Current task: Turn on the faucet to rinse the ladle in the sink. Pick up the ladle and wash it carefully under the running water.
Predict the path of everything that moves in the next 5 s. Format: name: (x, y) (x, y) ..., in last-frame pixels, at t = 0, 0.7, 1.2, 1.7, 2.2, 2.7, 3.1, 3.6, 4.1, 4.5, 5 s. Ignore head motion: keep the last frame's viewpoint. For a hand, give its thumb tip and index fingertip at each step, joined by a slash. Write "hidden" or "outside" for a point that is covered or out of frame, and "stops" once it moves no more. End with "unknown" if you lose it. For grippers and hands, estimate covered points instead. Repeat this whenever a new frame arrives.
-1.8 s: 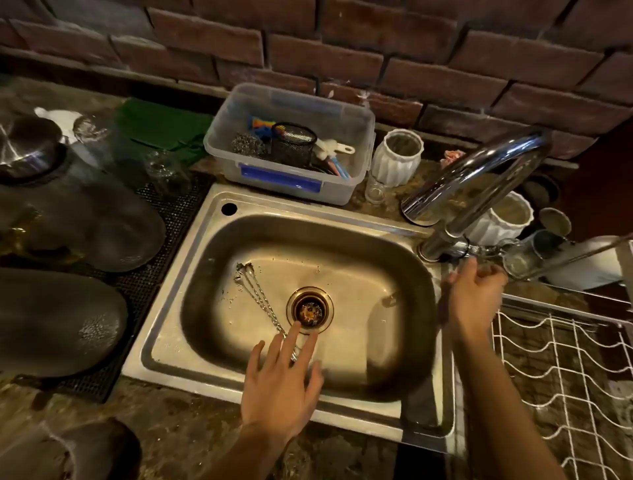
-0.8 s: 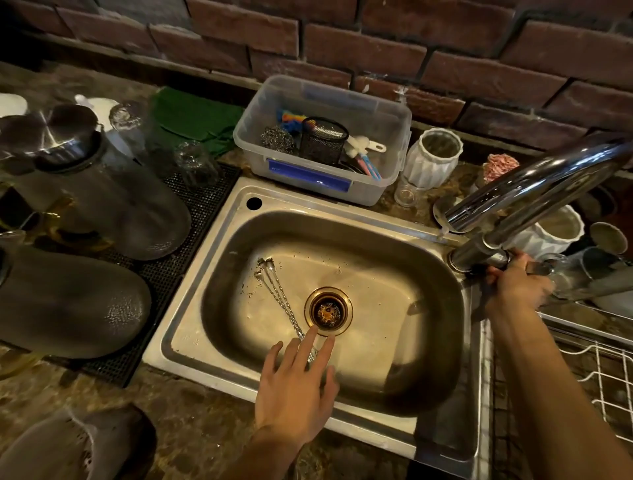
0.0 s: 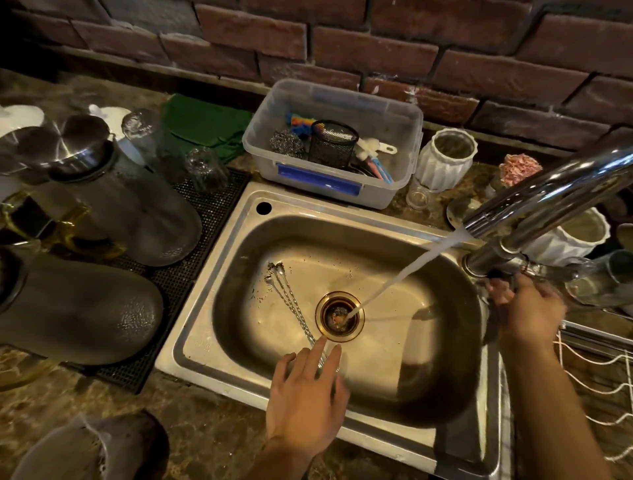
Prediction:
twisted metal bar spoon: (301, 315) (301, 315) (301, 315) (312, 313) (336, 310) (360, 316) (366, 323) (387, 347) (395, 370) (392, 366) (393, 377)
left hand: (341, 380)/(339, 354) (342, 386)/(331, 374) (337, 393)/(330, 386) (339, 390)/(337, 374) (315, 322)/(317, 308) (351, 297)/(354, 289) (358, 300)/(362, 293) (369, 302)/(376, 302) (372, 308)/(383, 302) (381, 320)/(385, 305) (362, 299)/(372, 294)
right hand: (514, 278)/(518, 272) (329, 320)/(320, 320) (294, 313)/(300, 318) (314, 317)/(312, 320) (333, 311)/(328, 315) (355, 315)/(349, 324) (368, 330)/(357, 336) (391, 359)/(378, 364) (398, 380)/(380, 379) (390, 380)/(385, 378) (394, 395)/(386, 393)

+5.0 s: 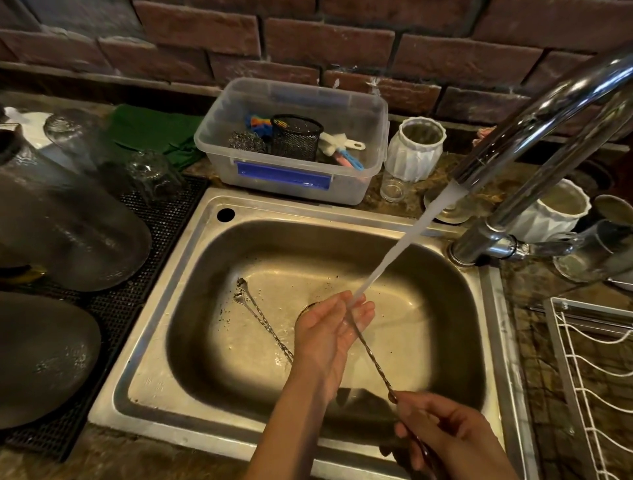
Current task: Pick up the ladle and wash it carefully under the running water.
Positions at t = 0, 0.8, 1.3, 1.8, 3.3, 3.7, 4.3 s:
twisted metal bar spoon: (390, 391) (371, 334) (352, 298) (331, 264) (343, 285) (353, 305) (376, 339)
left hand: (344, 303)/(354, 297) (361, 290)/(360, 279) (344, 276)/(345, 258) (324, 247)/(325, 229) (337, 266)/(333, 247) (345, 286)/(343, 267) (358, 297)/(368, 293)
right hand: (393, 413)/(383, 412) (374, 342)/(363, 336) (386, 283)/(350, 302) (397, 260)/(339, 280) (384, 310)/(362, 306) (383, 349)/(372, 325) (416, 399)/(401, 376)

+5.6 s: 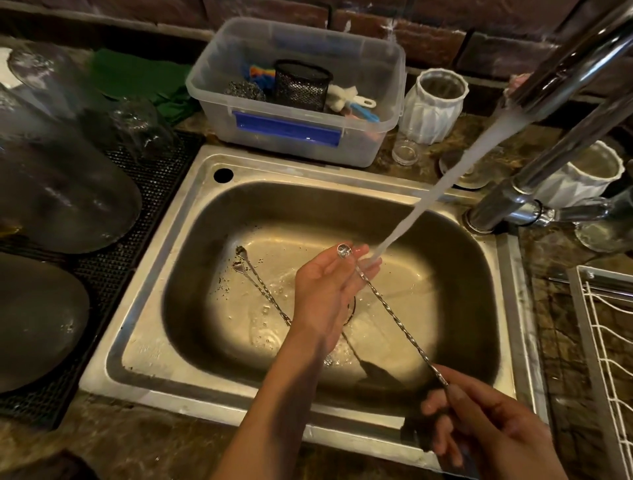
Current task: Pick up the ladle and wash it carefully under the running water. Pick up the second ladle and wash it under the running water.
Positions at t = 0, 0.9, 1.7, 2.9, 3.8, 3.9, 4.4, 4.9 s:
twisted metal bar spoon: (397, 320) (353, 260) (369, 305) (380, 305) stops
twisted metal bar spoon: (276, 303) (276, 303) (276, 303) (277, 303) (347, 303) (349, 302) (369, 313) (386, 334)
left hand: (354, 260)/(358, 249) (345, 241)/(352, 234) (303, 273)/(310, 264) (240, 293)/(247, 280) (338, 285)/(340, 271) (342, 284)/(344, 270) (358, 283)/(359, 276) (362, 291)/(371, 284)
right hand: (446, 394)/(422, 379) (372, 294)/(367, 291) (378, 309)/(375, 315) (279, 303)/(274, 309) (339, 300)/(333, 299) (344, 303)/(336, 298) (375, 323)/(365, 317) (395, 349)/(384, 339)

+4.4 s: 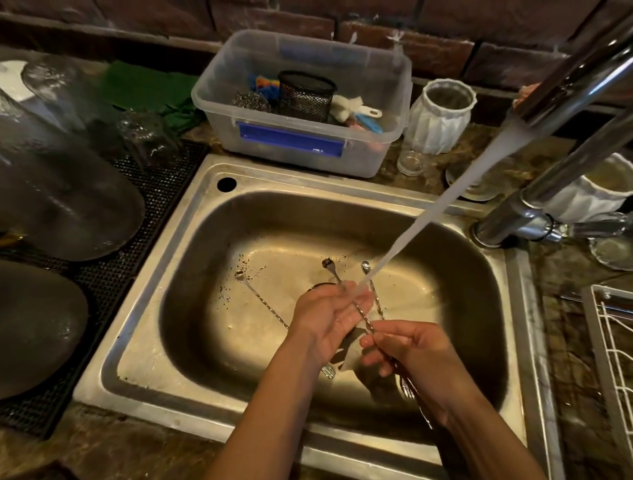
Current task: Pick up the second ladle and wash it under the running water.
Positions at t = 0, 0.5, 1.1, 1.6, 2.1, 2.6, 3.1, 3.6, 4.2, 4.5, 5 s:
twisted metal bar spoon: (370, 328) (389, 352) (402, 372) (407, 370) (399, 365) (372, 317) (363, 293) (335, 252) (311, 226) (306, 232) (308, 241)
left hand: (359, 296)/(360, 289) (362, 304)/(372, 297) (375, 310)/(379, 302) (365, 297)/(374, 290) (348, 284)/(358, 281) (364, 288)/(379, 281) (358, 256)/(360, 249) (327, 229)/(334, 216) (305, 208)/(310, 194) (298, 216)/(301, 199) (301, 232)/(304, 206)
right hand: (376, 339)/(366, 331) (396, 367)/(384, 356) (402, 389)/(393, 380) (407, 388)/(397, 373) (404, 388)/(396, 376) (377, 330)/(367, 320) (399, 265)/(356, 287) (401, 245)/(338, 266) (394, 241)/(331, 260) (395, 248)/(333, 268) (408, 255)/(350, 268)

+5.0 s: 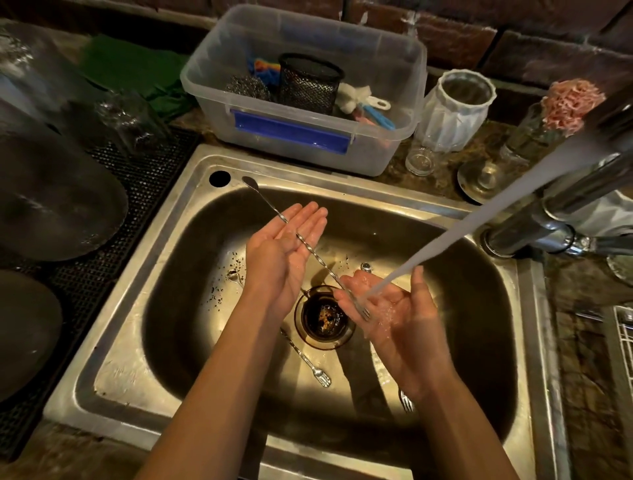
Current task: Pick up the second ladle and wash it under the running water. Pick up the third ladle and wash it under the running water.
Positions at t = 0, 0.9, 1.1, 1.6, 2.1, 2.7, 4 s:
twisted metal bar spoon: (308, 246) (360, 309) (366, 326) (385, 339) (402, 361) (397, 353) (380, 328)
left hand: (300, 234)/(304, 206) (339, 274)/(346, 245) (347, 281)/(356, 256) (363, 284)/(377, 272) (361, 284)/(378, 274) (356, 287)/(363, 281) (280, 291)/(285, 281)
right hand: (416, 265)/(352, 277) (452, 323)/(393, 321) (402, 358)/(396, 341) (421, 409)/(418, 379) (450, 445)/(425, 401) (431, 429)/(418, 416) (384, 316)/(384, 318)

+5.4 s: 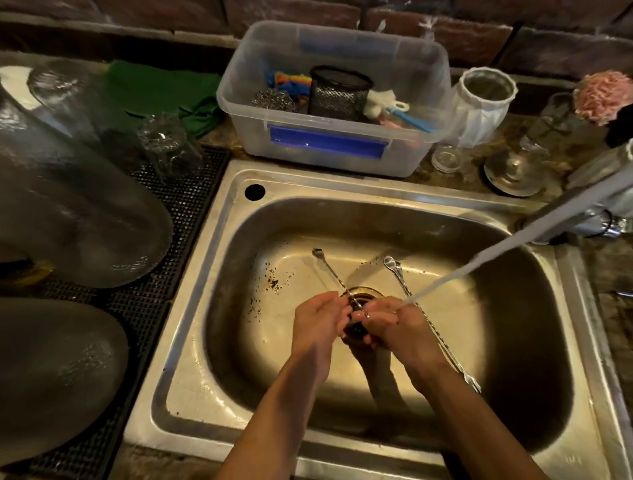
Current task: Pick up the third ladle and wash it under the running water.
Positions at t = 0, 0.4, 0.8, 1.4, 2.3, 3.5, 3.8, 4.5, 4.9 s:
twisted metal bar spoon: (357, 306) (390, 310) (399, 323) (423, 351) (455, 388) (456, 390) (456, 386) (438, 343) (426, 320)
left hand: (341, 302)/(342, 295) (387, 293)/(391, 293) (394, 299)/(400, 298) (404, 314)/(410, 308) (408, 317)/(417, 313) (401, 307)/(403, 301) (406, 308)/(412, 304) (419, 294)/(417, 285) (424, 294)/(420, 283)
right hand: (363, 317)/(359, 316) (396, 315)/(382, 323) (407, 329)/(394, 346) (430, 357)/(423, 379) (458, 391)/(460, 431) (477, 416)/(462, 399) (496, 437)/(482, 436) (472, 388)/(457, 392) (442, 344)/(429, 336)

